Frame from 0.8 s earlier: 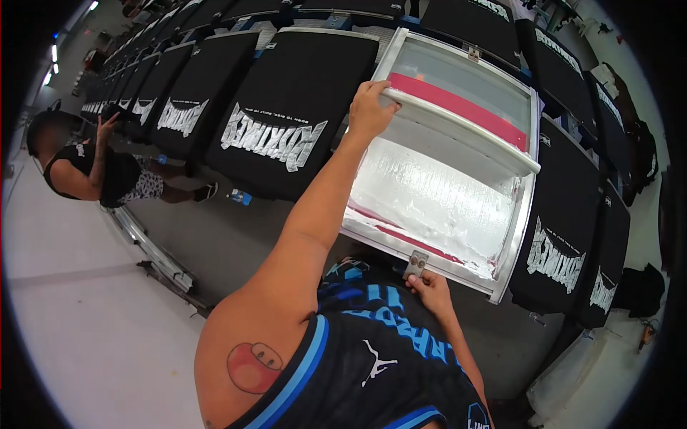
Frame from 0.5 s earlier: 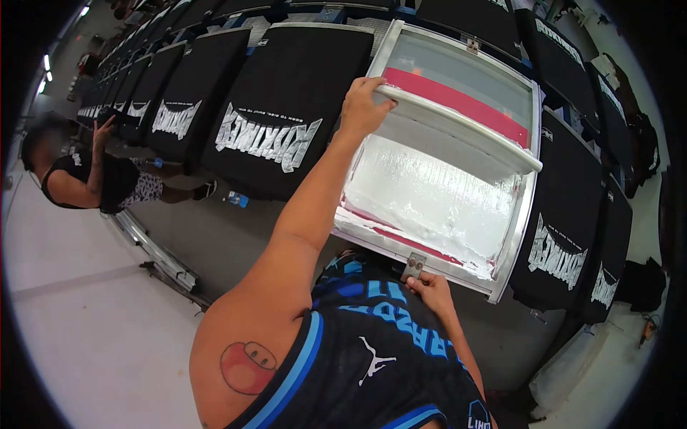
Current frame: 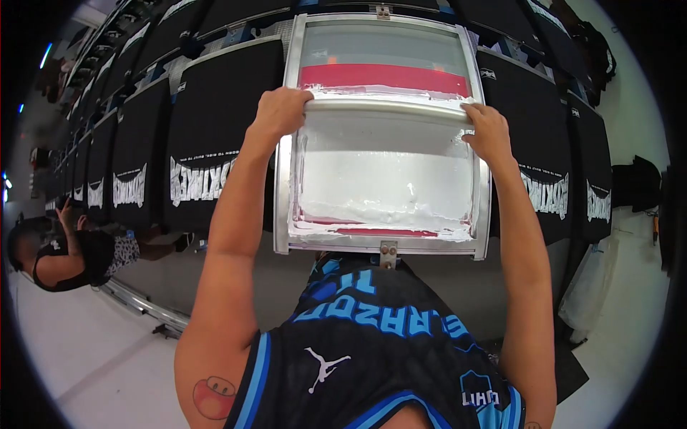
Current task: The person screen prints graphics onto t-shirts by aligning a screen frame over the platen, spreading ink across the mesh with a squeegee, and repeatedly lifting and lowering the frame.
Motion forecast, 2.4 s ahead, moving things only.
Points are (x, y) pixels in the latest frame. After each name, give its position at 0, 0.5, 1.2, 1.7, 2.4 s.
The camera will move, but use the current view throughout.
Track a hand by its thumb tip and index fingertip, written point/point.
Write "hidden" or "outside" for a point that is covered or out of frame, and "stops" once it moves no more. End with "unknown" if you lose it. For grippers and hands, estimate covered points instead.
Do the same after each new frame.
long metal-handled squeegee: (386, 109) (392, 234) (393, 137) (399, 133) (398, 106)
left hand: (298, 118)/(305, 105) (297, 233)/(307, 224) (303, 138)/(306, 130) (319, 129)/(318, 124) (321, 108)/(319, 97)
right hand: (469, 130)/(465, 105) (479, 240)/(474, 225) (467, 151)/(472, 139) (470, 147)/(474, 135) (471, 127)/(471, 109)

